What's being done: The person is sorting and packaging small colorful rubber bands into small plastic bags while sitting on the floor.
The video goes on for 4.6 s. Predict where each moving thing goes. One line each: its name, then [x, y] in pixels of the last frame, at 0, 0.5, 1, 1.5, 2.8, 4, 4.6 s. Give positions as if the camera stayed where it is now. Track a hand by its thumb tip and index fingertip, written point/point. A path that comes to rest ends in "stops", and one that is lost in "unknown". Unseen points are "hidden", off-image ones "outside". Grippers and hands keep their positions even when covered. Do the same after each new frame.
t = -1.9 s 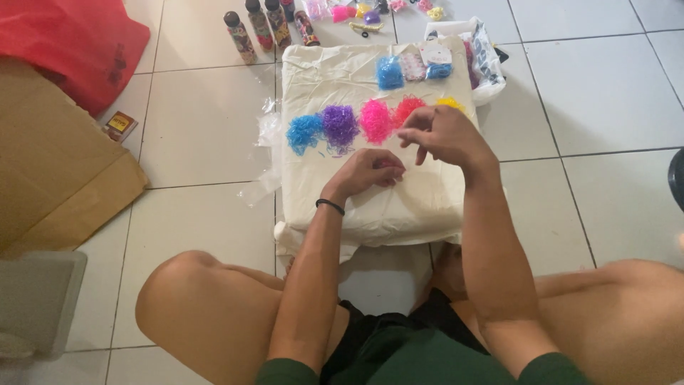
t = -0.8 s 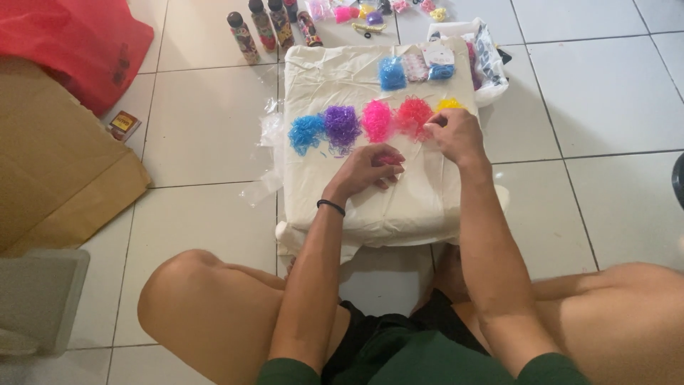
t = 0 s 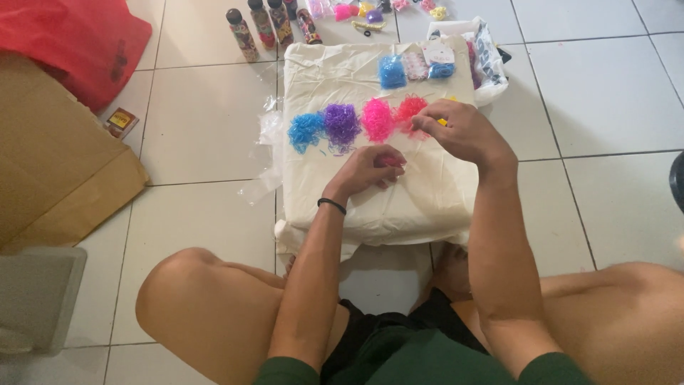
left hand: [399, 174]/[401, 158] [393, 175]/[397, 167] [395, 177]/[401, 164] [399, 175]/[399, 169] [396, 173]/[399, 167] [398, 170]/[397, 173] [399, 176]/[399, 166]
right hand: [416, 118]/[414, 128] [388, 152]/[403, 170] [388, 148]/[409, 165] [388, 155]/[411, 174] [388, 164]/[410, 182] [388, 169]/[407, 184] [429, 106]/[433, 114]

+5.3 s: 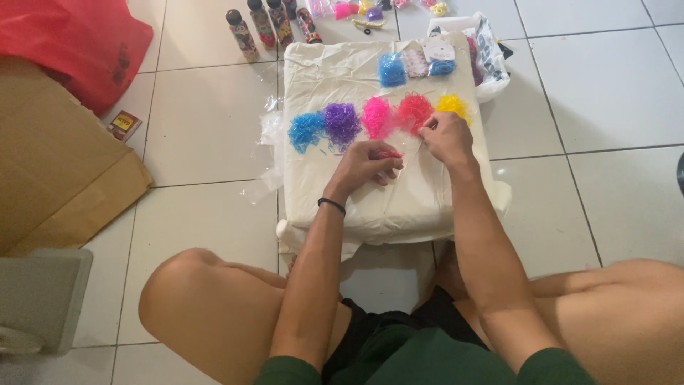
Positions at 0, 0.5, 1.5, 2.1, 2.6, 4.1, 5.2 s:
right hand: [424, 133]/[423, 131] [430, 108]/[428, 105] [405, 136]/[410, 137] [380, 156]/[409, 173] [423, 96]/[425, 123] [424, 116]/[424, 107] [383, 135]/[394, 141]

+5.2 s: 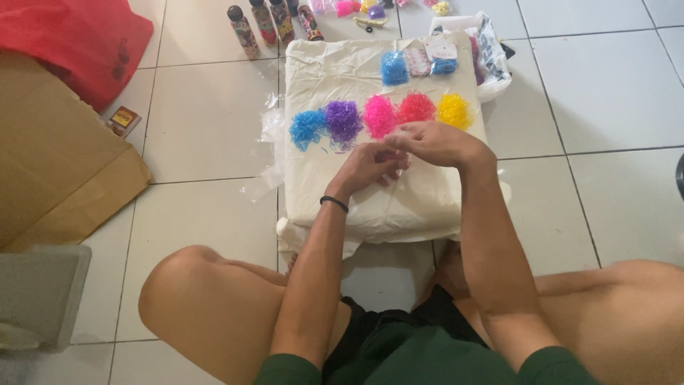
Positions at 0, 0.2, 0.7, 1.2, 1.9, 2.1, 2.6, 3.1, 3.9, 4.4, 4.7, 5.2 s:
small bunch of red rubber bands: [395, 157] [394, 157] [393, 160] [406, 164] [394, 159] [392, 153] [384, 150] [386, 150] [388, 154] stops
right hand: [384, 133]/[395, 139] [387, 125]/[392, 130] [389, 156]/[402, 163] [416, 159]/[420, 165] [411, 118]/[411, 123] [434, 100]/[437, 100] [410, 111]/[420, 105] [402, 117]/[411, 111] [411, 109]/[416, 111] [422, 103]/[421, 104] [423, 103]/[422, 103] [431, 95]/[431, 96]

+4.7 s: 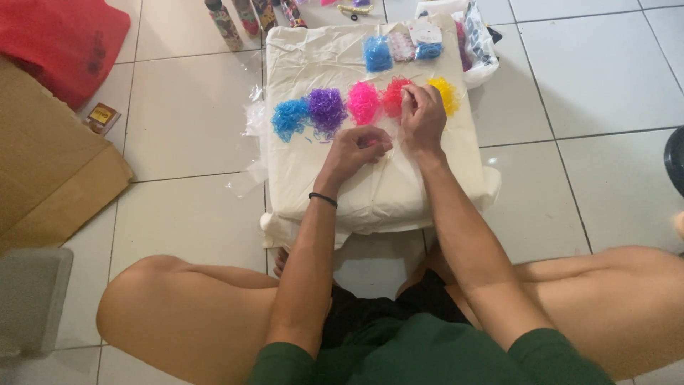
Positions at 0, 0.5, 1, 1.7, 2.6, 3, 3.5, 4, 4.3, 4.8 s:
right hand: [405, 90]/[405, 91] [412, 81]/[413, 83] [410, 78]/[407, 73] [400, 88]/[398, 84] [385, 104]/[385, 101] [384, 113]/[381, 111] [412, 87]/[412, 87] [408, 118]/[409, 115] [415, 110]/[415, 108] [402, 106]/[395, 100]

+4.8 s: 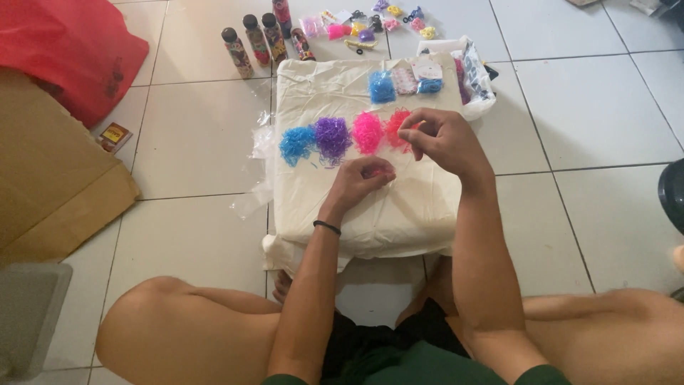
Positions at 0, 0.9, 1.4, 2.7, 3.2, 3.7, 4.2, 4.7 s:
right hand: [408, 136]/[401, 131] [380, 169]/[401, 178] [377, 167]/[390, 175] [416, 116]/[417, 130] [410, 149]/[413, 144] [424, 135]/[421, 133] [421, 134]/[422, 132] [424, 120]/[422, 120]

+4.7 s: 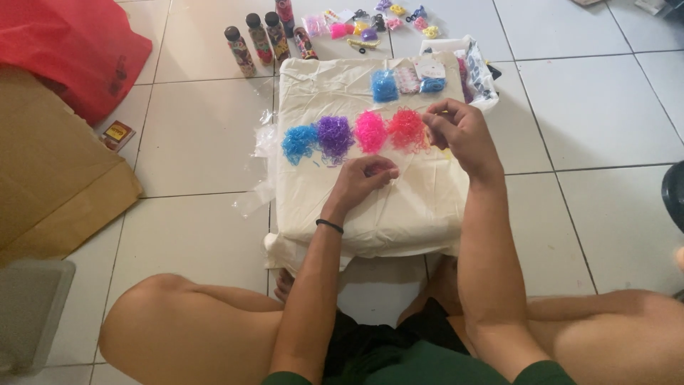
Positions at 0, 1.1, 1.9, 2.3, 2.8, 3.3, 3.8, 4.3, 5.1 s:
small bunch of red rubber bands: [383, 170] [383, 168] [381, 171] [385, 171] [383, 171] [384, 163] [391, 156] [392, 129] hidden
left hand: [395, 176]/[393, 167] [397, 179]/[394, 169] [397, 180]/[394, 168] [399, 183]/[397, 168] [400, 184]/[397, 163] [396, 170]/[392, 158] [396, 169]/[387, 156] [414, 131]/[406, 121] [411, 154]/[416, 138]
right hand: [428, 118]/[425, 118] [410, 140]/[409, 144] [385, 178]/[395, 179] [392, 175]/[400, 176] [386, 176]/[391, 172] [387, 145]/[405, 112] [393, 140]/[383, 129] [382, 154]/[384, 128] [380, 173]/[374, 153]

